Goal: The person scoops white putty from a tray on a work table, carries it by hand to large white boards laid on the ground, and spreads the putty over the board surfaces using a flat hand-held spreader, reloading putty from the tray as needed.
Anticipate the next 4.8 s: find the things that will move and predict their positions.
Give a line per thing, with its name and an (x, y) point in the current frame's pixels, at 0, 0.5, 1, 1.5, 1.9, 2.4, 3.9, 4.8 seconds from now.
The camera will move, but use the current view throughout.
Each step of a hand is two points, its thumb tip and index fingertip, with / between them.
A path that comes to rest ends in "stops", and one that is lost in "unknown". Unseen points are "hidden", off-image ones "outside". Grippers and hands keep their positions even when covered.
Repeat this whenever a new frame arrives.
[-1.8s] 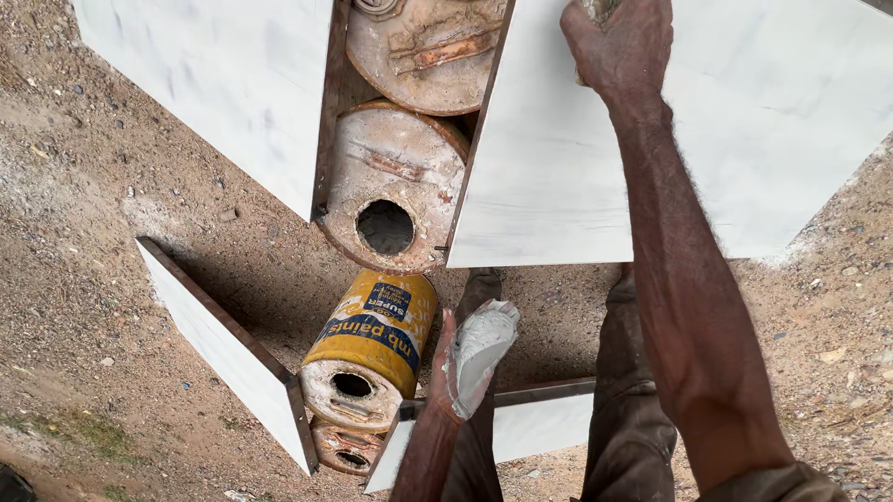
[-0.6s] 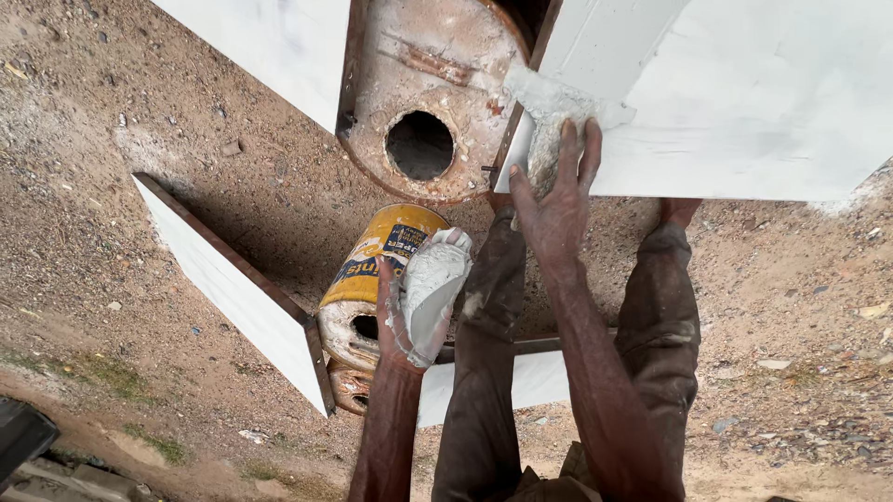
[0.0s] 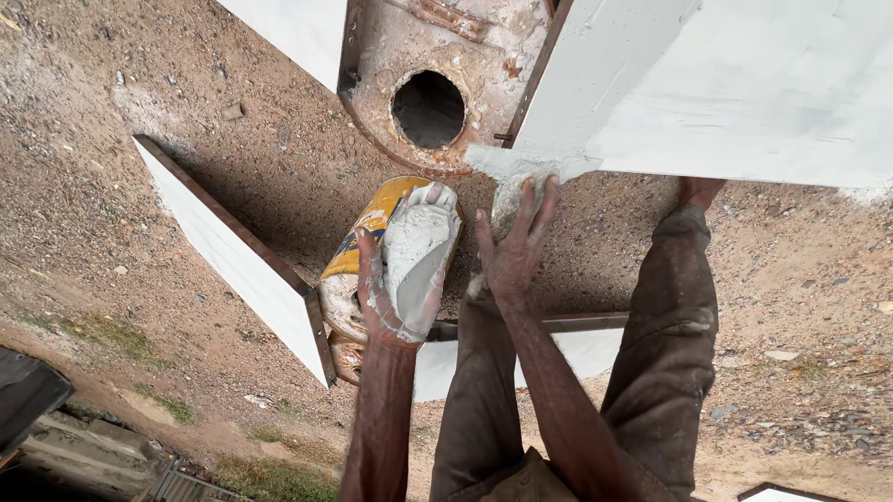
flat putty spreader: (523, 177) (655, 223) outside outside outside (679, 60) (796, 336) outside
left hand: (355, 233)/(414, 198) (553, 156)/(602, 125) (534, 89)/(594, 63) (518, 235)/(555, 223) (531, 212)/(575, 199) (465, 223)/(511, 210) outside/(869, 157) (586, 226)/(607, 218)
right hand: (480, 214)/(532, 182) (633, 293)/(653, 216) (798, 65)/outside outside outside (630, 126)/(698, 63) (858, 354)/(765, 304) outside

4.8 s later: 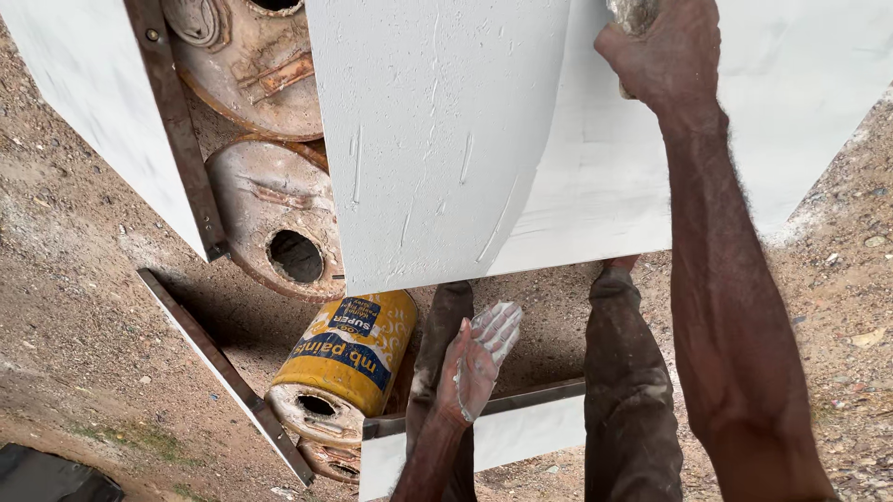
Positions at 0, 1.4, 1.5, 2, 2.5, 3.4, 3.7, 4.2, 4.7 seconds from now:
flat putty spreader: (632, 11) (517, 255) (497, 269) (486, 319) (541, 273) outside outside (438, 97) (414, 295)
left hand: (462, 325)/(498, 307) (396, 338)/(427, 320) (389, 334)/(419, 319) (454, 241)/(514, 234) (322, 241)/(437, 174) (419, 335)/(457, 311) (430, 362)/(452, 346) (366, 361)/(409, 330) (302, 385)/(343, 350)
right hand: (617, 37)/(634, 5) (483, 293)/(525, 260) (460, 305)/(503, 274) (498, 382)/(494, 324) (546, 331)/(552, 253) (441, 16)/outside outside (429, 171)/(460, 95) (401, 337)/(415, 296)

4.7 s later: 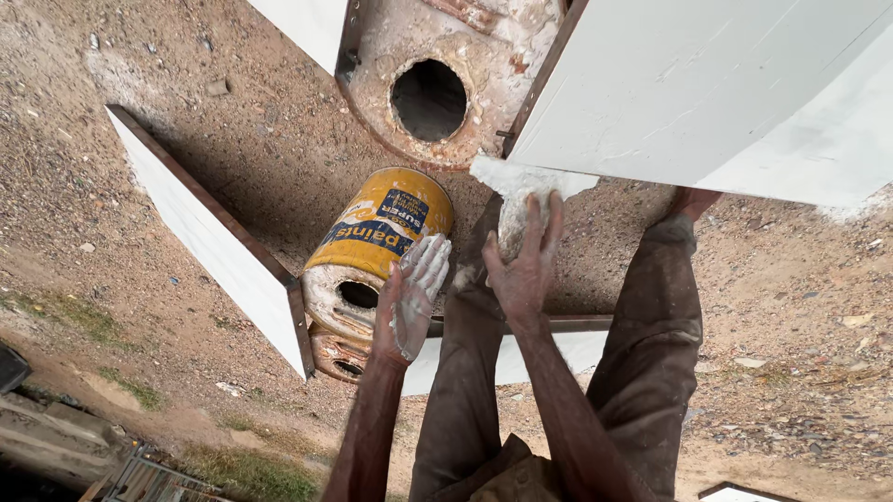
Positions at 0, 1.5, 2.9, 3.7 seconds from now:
flat putty spreader: (527, 191) outside (792, 173) outside
left hand: (393, 263)/(426, 238) (614, 98)/(703, 87) (492, 201)/(573, 165) (456, 277)/(510, 249)
right hand: (492, 237)/(536, 191) outside (762, 243)/(772, 188) outside

